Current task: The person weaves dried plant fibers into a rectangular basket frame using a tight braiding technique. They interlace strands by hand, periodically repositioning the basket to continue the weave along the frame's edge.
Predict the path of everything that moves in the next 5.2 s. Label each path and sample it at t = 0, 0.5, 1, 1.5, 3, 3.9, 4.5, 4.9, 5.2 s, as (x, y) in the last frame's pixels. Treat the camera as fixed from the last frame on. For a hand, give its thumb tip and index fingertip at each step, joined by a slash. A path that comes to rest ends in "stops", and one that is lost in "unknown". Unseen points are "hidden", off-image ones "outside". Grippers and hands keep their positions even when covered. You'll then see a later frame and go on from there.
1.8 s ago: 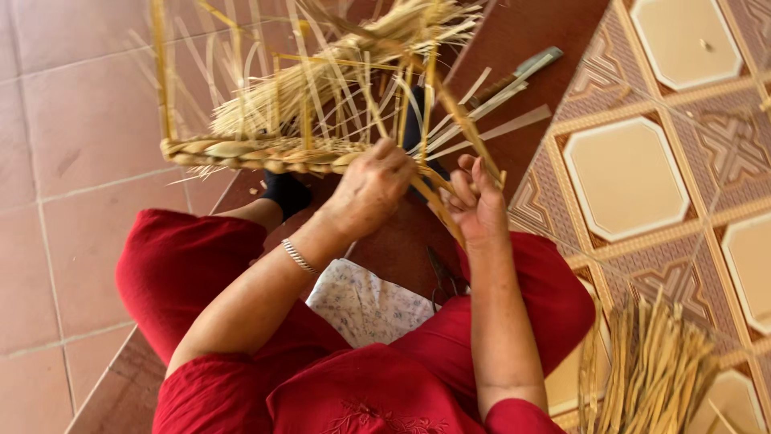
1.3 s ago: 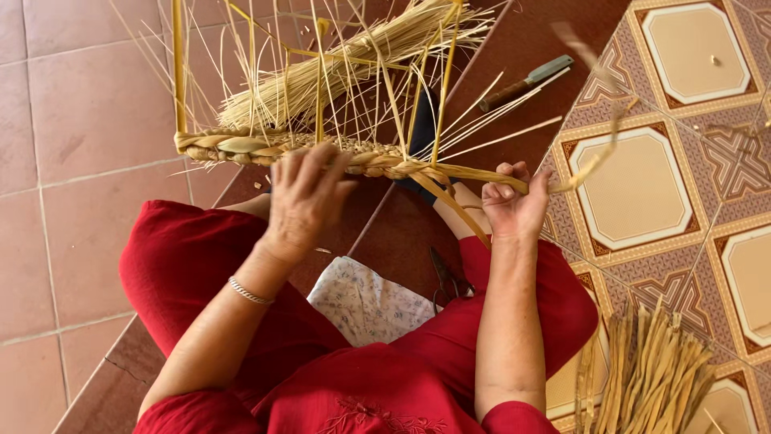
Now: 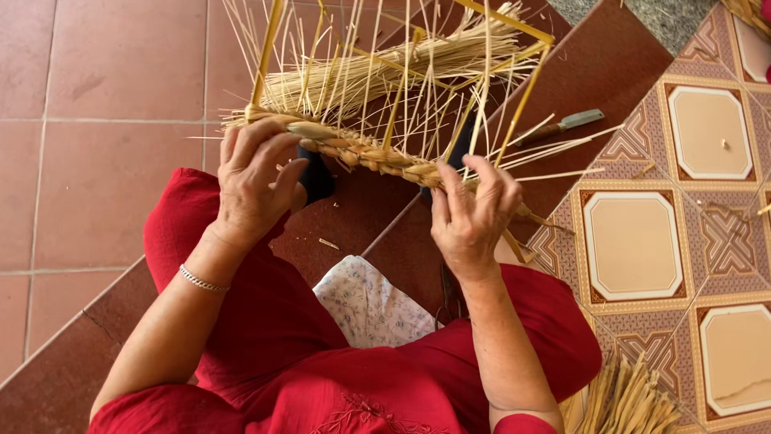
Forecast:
rectangular yellow basket frame with woven fibers: (379, 96) (405, 113) (411, 108) (397, 104) (420, 82) (424, 84) (402, 74) stops
left hand: (309, 163)/(306, 137) (334, 171)/(335, 149) (344, 176)/(341, 148) (307, 168)/(298, 127) (296, 101)/(284, 82) (464, 184)/(491, 166) (472, 178)/(506, 155) (473, 166)/(488, 161) (499, 162)/(513, 137)
right hand: (429, 182)/(437, 164) (361, 184)/(375, 152) (374, 178)/(381, 162) (384, 186)/(394, 167) (467, 185)/(476, 181) (538, 183)/(539, 173) (511, 192)/(527, 170) (517, 205)/(523, 194) (535, 167)/(535, 164)

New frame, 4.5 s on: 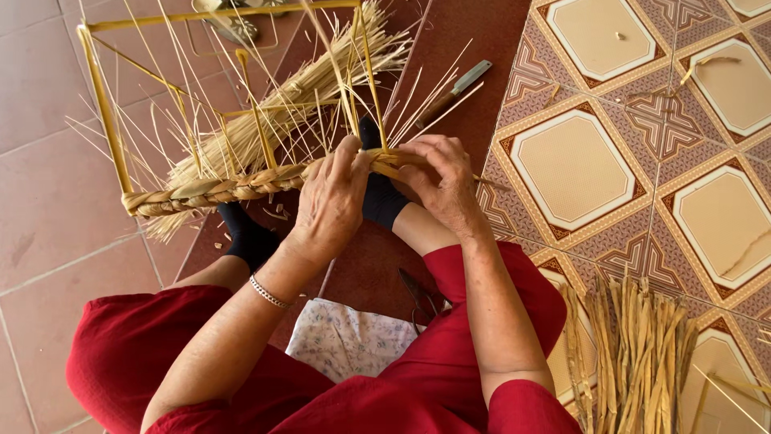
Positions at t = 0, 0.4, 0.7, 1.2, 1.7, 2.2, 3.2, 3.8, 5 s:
rectangular yellow basket frame with woven fibers: (247, 121) (248, 124) (248, 121) (238, 118) (145, 128) (134, 156) (420, 117) (420, 117) (413, 138)
left hand: (351, 180)/(366, 150) (359, 169)/(369, 159) (374, 156)/(376, 131) (367, 145)/(360, 161) (56, 131)/(65, 135) (1, 206)/(15, 210) (276, 166)/(281, 170) (307, 168)/(302, 159) (317, 221)/(322, 190)
right hand: (398, 177)/(403, 154) (408, 186)/(410, 174) (410, 147)/(410, 145) (412, 159)/(409, 169) (374, 164)/(374, 161) (321, 131)/(320, 119) (575, 147)/(577, 147) (528, 189)/(533, 192) (341, 195)/(347, 189)

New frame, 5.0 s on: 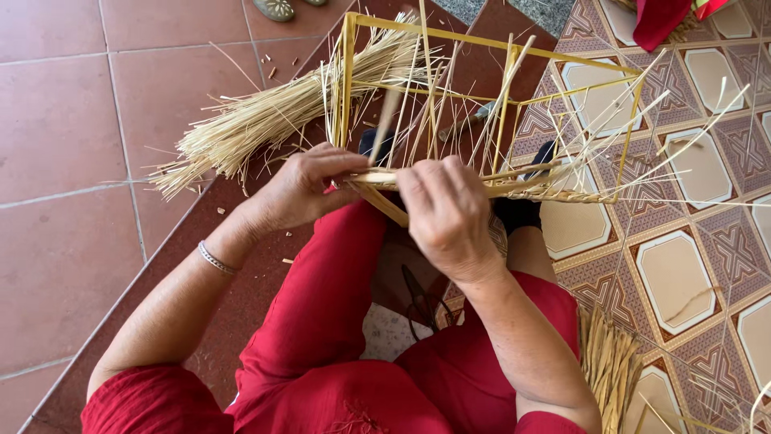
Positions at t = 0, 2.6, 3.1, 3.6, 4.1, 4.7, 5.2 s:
rectangular yellow basket frame with woven fibers: (482, 130) hidden (493, 124) (487, 129) (483, 126) (471, 119) (474, 122)
right hand: (394, 174)/(403, 169) (537, 279)/(542, 278) (428, 217)/(437, 211) (376, 185)/(388, 181) (374, 189)/(383, 186) (407, 219)/(412, 213) (410, 188)/(421, 185)

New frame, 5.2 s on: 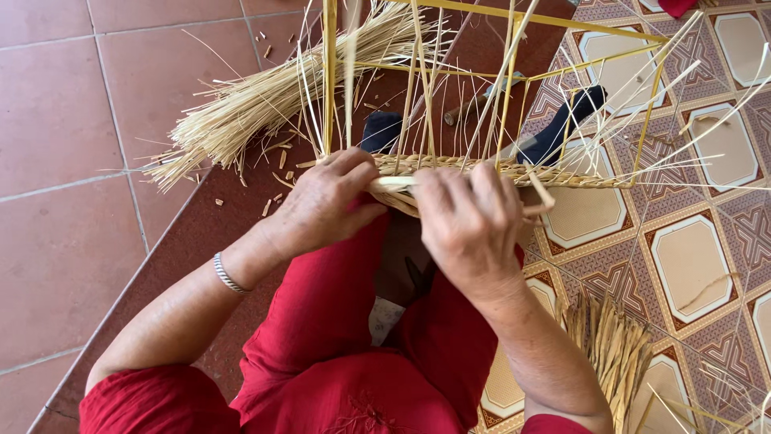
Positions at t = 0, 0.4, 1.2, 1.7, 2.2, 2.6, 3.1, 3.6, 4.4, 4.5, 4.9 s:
left hand: (380, 207)/(375, 180) (364, 179)/(377, 159) (359, 199)/(368, 191) (368, 139)/(360, 133) (363, 133)/(366, 107) (373, 162)/(387, 150) (398, 205)/(387, 182) (382, 174)/(380, 161) (393, 141)/(376, 139) (395, 139)/(381, 129) (395, 156)/(391, 122)
right hand: (413, 181)/(425, 177) (446, 178)/(460, 181) (386, 165)/(412, 172) (440, 202)/(453, 197) (468, 227)/(490, 214) (406, 213)/(418, 196) (439, 182)/(450, 170) (436, 182)/(449, 169) (413, 184)/(427, 186) (421, 187)/(435, 186) (422, 191)/(426, 157)

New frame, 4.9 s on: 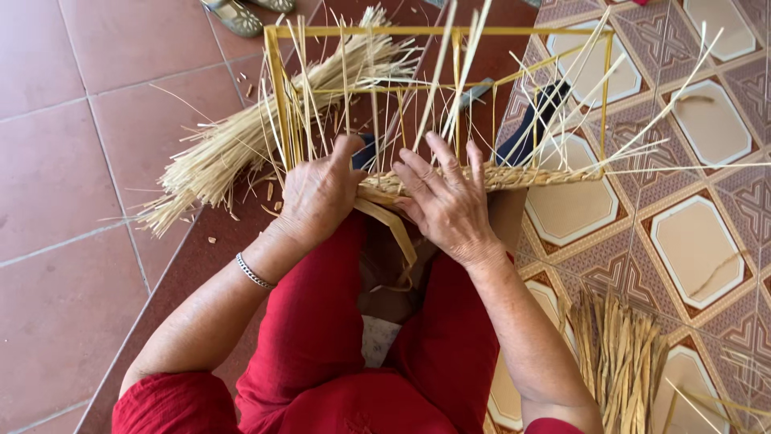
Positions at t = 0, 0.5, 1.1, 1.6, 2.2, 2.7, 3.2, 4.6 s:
left hand: (364, 173)/(354, 141) (364, 175)/(368, 167) (350, 187)/(372, 167) (357, 215)/(381, 170) (381, 193)/(378, 173) (373, 194)/(370, 190) (373, 161)/(365, 120) (393, 196)/(388, 172)
right hand: (396, 202)/(394, 170) (402, 209)/(414, 192) (409, 223)/(412, 213) (413, 213)/(421, 200) (448, 187)/(449, 197) (386, 173)/(411, 174) (405, 188)/(423, 190) (425, 185)/(433, 176)

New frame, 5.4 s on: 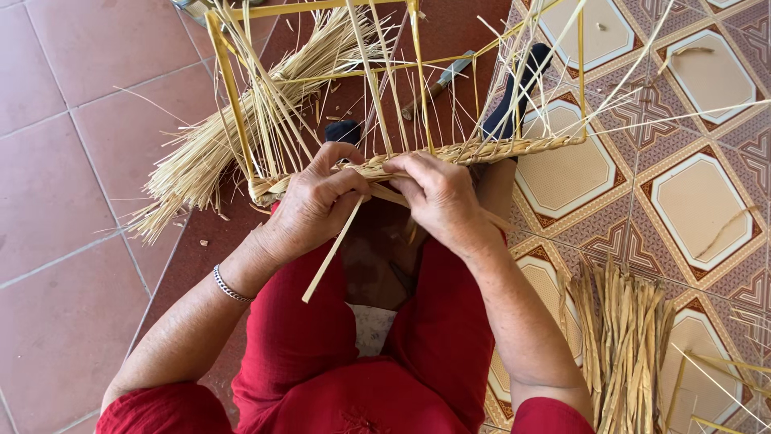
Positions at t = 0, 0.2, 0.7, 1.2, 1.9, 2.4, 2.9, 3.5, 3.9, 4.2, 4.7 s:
left hand: (362, 194)/(363, 190) (365, 199)/(361, 192) (365, 155)/(356, 143) (367, 168)/(382, 151) (393, 187)/(381, 173) (386, 177)/(379, 172) (387, 154)/(368, 130) (382, 169)/(400, 158) (387, 198)/(412, 164) (402, 200)/(410, 174) (405, 184)/(406, 168)
right hand: (386, 181)/(390, 169) (379, 169)/(396, 167) (404, 182)/(418, 182) (411, 202)/(417, 194) (439, 176)/(456, 180) (396, 167)/(416, 167) (409, 189)/(431, 184) (424, 208)/(424, 186) (424, 180)/(426, 166) (425, 172)/(429, 161) (434, 177)/(440, 173)

